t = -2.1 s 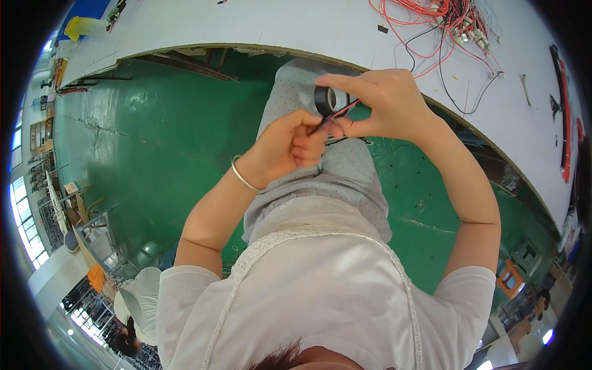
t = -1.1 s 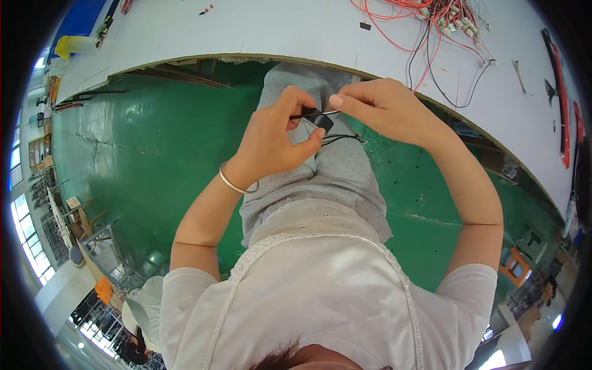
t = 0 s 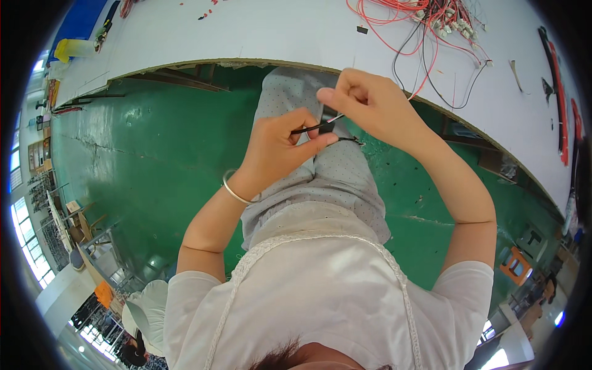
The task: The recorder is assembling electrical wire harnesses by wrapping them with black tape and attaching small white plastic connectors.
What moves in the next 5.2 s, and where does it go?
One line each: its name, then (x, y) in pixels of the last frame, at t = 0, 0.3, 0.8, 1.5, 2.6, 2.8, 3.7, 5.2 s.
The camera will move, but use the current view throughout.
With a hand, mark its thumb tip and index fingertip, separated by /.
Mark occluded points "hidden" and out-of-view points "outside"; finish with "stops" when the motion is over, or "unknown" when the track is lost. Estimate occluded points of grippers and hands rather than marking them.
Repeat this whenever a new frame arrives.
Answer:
black tape roll: (328, 118) (330, 98) (338, 142) (338, 97) (353, 87) (359, 93) (343, 113) (358, 136)
long red, black and white wire harness: (320, 126) (330, 116) (334, 122) (347, 116) (340, 113) (336, 116) (334, 125) (336, 131)
left hand: (330, 140)/(315, 142) (327, 128)/(321, 129) (325, 123)/(325, 128) (338, 119)/(323, 126) (335, 121)/(328, 125) (323, 114)/(329, 120) (345, 135)/(331, 127) (337, 124)/(344, 135)
right hand: (328, 98)/(357, 115) (323, 91)/(336, 106) (345, 98)/(358, 111) (336, 95)/(355, 107) (352, 102)/(354, 86) (368, 124)/(351, 73) (345, 111)/(360, 114) (389, 143)/(356, 123)

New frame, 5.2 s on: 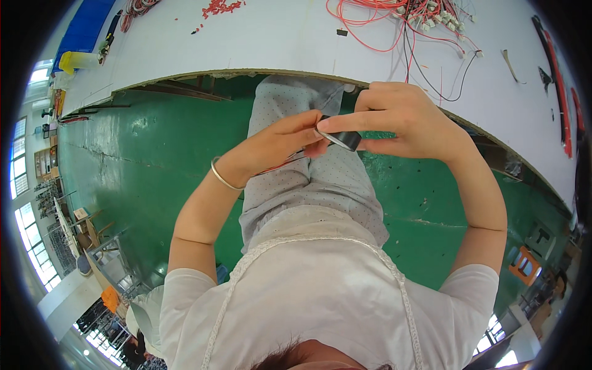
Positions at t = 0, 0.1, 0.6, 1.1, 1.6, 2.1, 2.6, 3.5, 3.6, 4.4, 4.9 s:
black tape roll: (339, 136) (342, 131) (331, 105) (344, 102) (343, 132) (345, 109) (361, 141) (350, 121) (345, 120) (355, 125) (342, 103)
long red, black and white wire harness: (319, 132) (318, 130) (334, 124) (343, 124) (336, 120) (337, 134) (345, 135) (342, 114) (342, 113) (331, 123) (344, 120)
left hand: (321, 126)/(329, 136) (321, 121)/(326, 133) (337, 136)/(320, 131) (336, 134)/(333, 135) (329, 131)/(323, 148) (334, 136)/(326, 141) (331, 137)/(336, 146) (322, 118)/(327, 138) (327, 118)/(330, 134) (324, 119)/(333, 139) (341, 127)/(331, 123)
right hand: (373, 142)/(334, 123) (376, 143)/(336, 123) (334, 104)/(356, 112) (332, 101)/(357, 107) (354, 116)/(353, 103) (335, 116)/(349, 100) (370, 153)/(359, 117) (362, 137)/(349, 99) (356, 100)/(349, 91) (378, 150)/(343, 104) (341, 100)/(349, 95)

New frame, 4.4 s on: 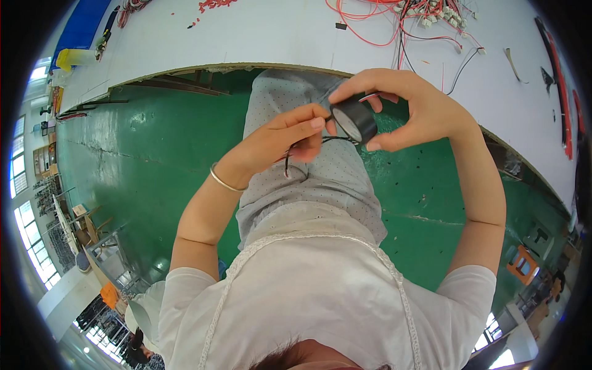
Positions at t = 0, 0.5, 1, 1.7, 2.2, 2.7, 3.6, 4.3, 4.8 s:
black tape roll: (353, 121) (340, 98) (358, 124) (337, 127) (345, 135) (342, 144) (501, 96) stops
long red, black and white wire harness: (328, 118) (343, 115) (331, 123) (335, 113) (334, 123) (332, 129) (255, 52) (329, 148) (269, 148)
left hand: (321, 114)/(331, 135) (339, 123)/(328, 119) (324, 114)/(332, 137) (328, 116)/(321, 128) (325, 130)/(325, 126) (326, 138)/(325, 135) (237, 69)/(231, 67) (295, 160)/(303, 156) (184, 236)/(185, 235)
right hand: (377, 146)/(341, 99) (340, 95)/(348, 89) (374, 142)/(347, 109) (341, 145)/(344, 121) (334, 135)/(338, 122) (334, 136)/(337, 136) (446, 102)/(452, 89) (377, 107)/(359, 96) (393, 49)/(381, 42)

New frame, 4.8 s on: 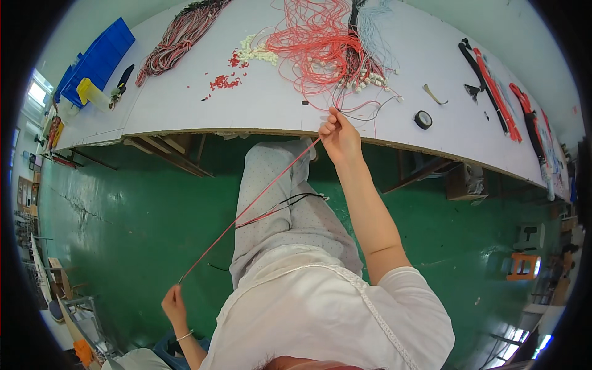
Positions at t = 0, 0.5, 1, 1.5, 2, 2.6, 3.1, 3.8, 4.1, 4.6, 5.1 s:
long red, black and white wire harness: (259, 196) (288, 199) (320, 217) (309, 192) (274, 170) (265, 139) (279, 124) (279, 117) (274, 121) (282, 113) (281, 121)
small white plastic connector: hidden hidden hidden hidden hidden hidden hidden hidden hidden (261, 78) (261, 106)
left hand: (176, 287)/(177, 288) (206, 216)/(217, 209) (265, 168)/(293, 168) (252, 148)/(267, 161) (276, 161)/(291, 164) (250, 142)/(252, 135) (232, 90)/(233, 84) (259, 65)/(260, 61) (266, 64)/(265, 63) (258, 74)/(263, 77) (254, 102)/(260, 103)
right hand: (338, 113)/(330, 110) (279, 233)/(277, 243) (383, 242)/(384, 250) (393, 224)/(390, 228) (266, 149)/(262, 147) (265, 142)/(265, 145) (275, 121)/(276, 125) (280, 113)/(273, 121) (276, 117)/(268, 124) (282, 110)/(281, 114) (283, 118)/(285, 121)

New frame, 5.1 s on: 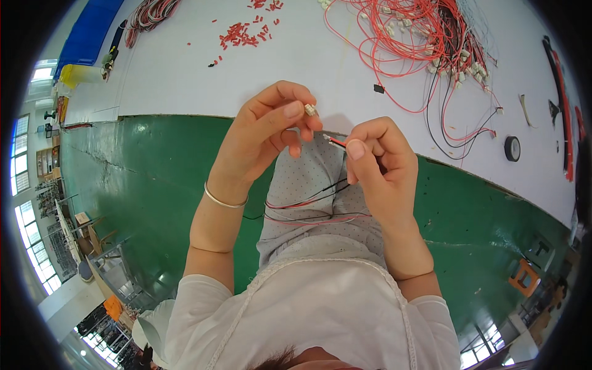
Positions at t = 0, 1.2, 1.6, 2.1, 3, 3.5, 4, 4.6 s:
long red, black and white wire harness: (345, 146) (348, 205) (343, 204) (338, 202) (345, 205) (339, 207) (345, 197) (343, 202)
small white plastic connector: (310, 110) (304, 182) (304, 170) (306, 170) (303, 183) (306, 184) (305, 176) (304, 177)
left hand: (297, 103)/(307, 103) (294, 184)/(308, 173) (295, 173)/(310, 162) (291, 175)/(309, 163) (292, 187)/(308, 173) (296, 188)/(309, 174) (297, 183)/(307, 167) (293, 181)/(305, 169)
right hand: (349, 144)/(350, 145) (322, 196)/(330, 191) (322, 188)/(328, 185) (318, 187)/(326, 183) (323, 195)/(332, 189) (320, 192)/(326, 187) (318, 187)/(323, 181) (319, 190)/(325, 189)

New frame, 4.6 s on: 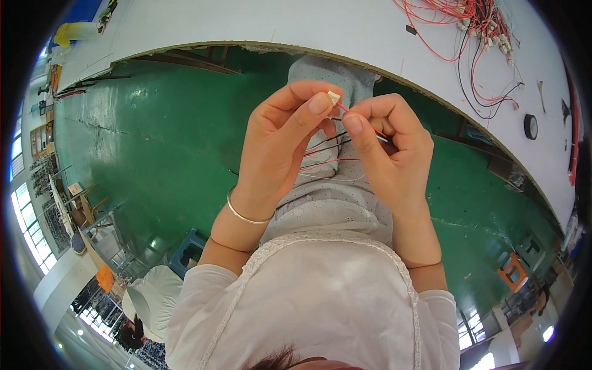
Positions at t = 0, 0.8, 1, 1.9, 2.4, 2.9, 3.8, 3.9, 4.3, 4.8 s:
long red, black and white wire harness: (377, 134) (380, 134) (380, 134) (373, 135) (377, 130) (341, 121) (366, 128) (366, 127) (368, 135) (338, 133)
small white plastic connector: (333, 97) (329, 107) (328, 108) (325, 107) (334, 117) (321, 108) (321, 111) (323, 110) stops
left hand: (320, 98)/(333, 89) (320, 112)/(332, 102) (318, 112)/(330, 103) (319, 115)/(327, 103) (323, 120)/(333, 110) (309, 109)/(321, 103) (304, 111)/(325, 103) (304, 109)/(325, 103) (319, 116)/(329, 103) (312, 112)/(320, 104)
right hand: (350, 115)/(356, 117) (351, 111)/(350, 118) (352, 112)/(353, 116) (341, 114)/(345, 120) (350, 111)/(350, 127) (345, 118)/(342, 132) (345, 117)/(357, 112) (343, 116)/(357, 112) (340, 118)/(355, 115) (346, 124)/(348, 122)

